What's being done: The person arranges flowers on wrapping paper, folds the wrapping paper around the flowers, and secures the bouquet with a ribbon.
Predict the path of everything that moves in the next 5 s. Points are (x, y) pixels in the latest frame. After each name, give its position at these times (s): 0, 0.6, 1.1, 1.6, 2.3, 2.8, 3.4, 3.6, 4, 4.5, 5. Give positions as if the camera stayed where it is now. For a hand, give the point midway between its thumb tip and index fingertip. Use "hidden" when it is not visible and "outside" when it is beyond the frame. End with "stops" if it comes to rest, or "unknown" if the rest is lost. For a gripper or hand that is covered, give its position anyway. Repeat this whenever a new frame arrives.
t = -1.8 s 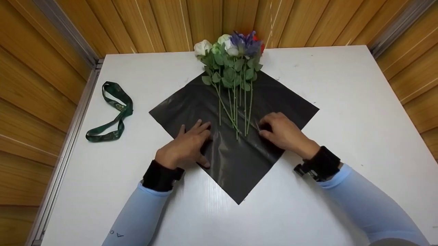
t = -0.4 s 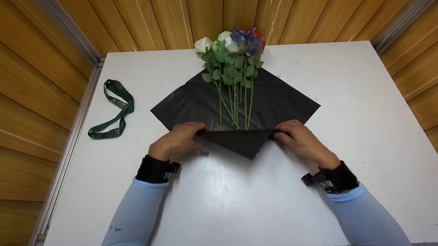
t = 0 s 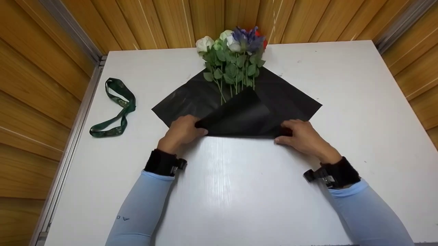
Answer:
left hand: (207, 129) (201, 126) (198, 127) (191, 131) (196, 129) (228, 133) stops
right hand: (282, 138) (287, 136) (286, 135) (287, 135) (290, 132) (286, 132) (260, 134) (266, 135) (296, 136) (278, 129) (259, 136)

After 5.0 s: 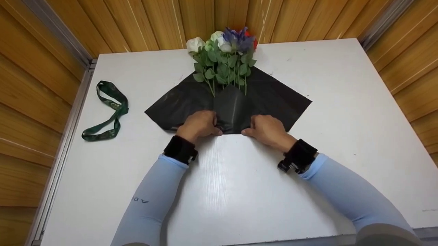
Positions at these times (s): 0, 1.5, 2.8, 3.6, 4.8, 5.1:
left hand: (219, 133) (215, 130) (202, 135) (205, 139) (169, 137) (166, 118)
right hand: (252, 134) (252, 134) (253, 135) (242, 122) unknown

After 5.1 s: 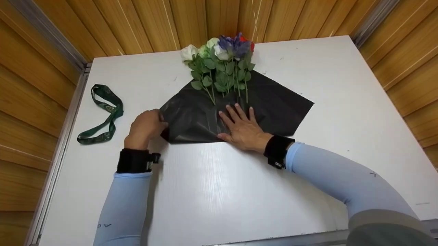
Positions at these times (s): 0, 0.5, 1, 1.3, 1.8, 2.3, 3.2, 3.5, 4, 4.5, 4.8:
black wrapping paper: (229, 112) (229, 112) (230, 110) (230, 110) (233, 110) (234, 109) (244, 102) stops
left hand: (165, 127) (162, 117) (168, 101) (190, 121) (200, 121) (203, 124) (238, 110) (242, 110) (247, 118) (238, 127) (241, 124)

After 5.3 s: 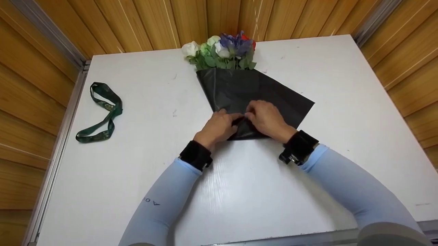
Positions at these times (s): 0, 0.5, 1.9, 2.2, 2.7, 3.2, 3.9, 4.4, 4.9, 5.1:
left hand: (243, 123) (233, 131) (247, 124) (247, 123) (236, 113) (244, 119) (247, 125) (247, 125) (252, 128) (251, 127)
right hand: (252, 113) (248, 119) (255, 139) (256, 138) (249, 133) (248, 132) (260, 151) (292, 149) (297, 116) (300, 112)

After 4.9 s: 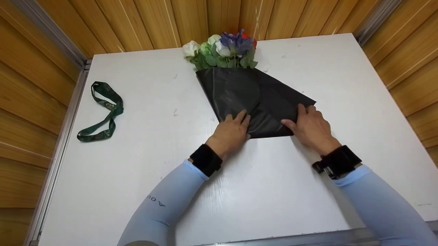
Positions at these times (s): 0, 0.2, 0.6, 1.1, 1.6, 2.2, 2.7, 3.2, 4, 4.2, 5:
black wrapping paper: (247, 100) (247, 100) (245, 100) (246, 97) (245, 96) (234, 95) (230, 94) (228, 93) stops
left hand: (253, 127) (252, 126) (251, 127) (252, 126) (252, 126) (251, 126) (245, 123) (230, 111) (211, 107) stops
right hand: (297, 115) (301, 112) (293, 112) (303, 110) (264, 128) (256, 111) (248, 111) (240, 115) (237, 122) (240, 124) (252, 119)

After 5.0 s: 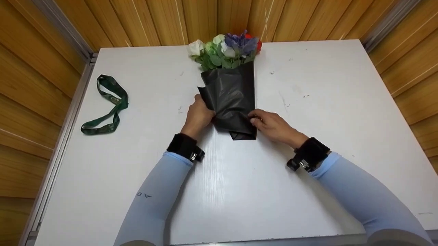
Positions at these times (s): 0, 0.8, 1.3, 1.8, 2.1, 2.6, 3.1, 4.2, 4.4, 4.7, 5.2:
bunch of artificial flowers: (227, 55) (227, 55) (227, 55) (227, 55) (227, 55) (227, 55) (227, 55) (250, 60) stops
left hand: (211, 106) (205, 103) (205, 102) (237, 117) (243, 131) (218, 131) (246, 126) (238, 135) stops
right hand: (254, 121) (252, 126) (252, 130) (253, 130) (253, 130) (253, 130) (252, 131) (243, 140) (246, 136) (259, 117) (259, 117)

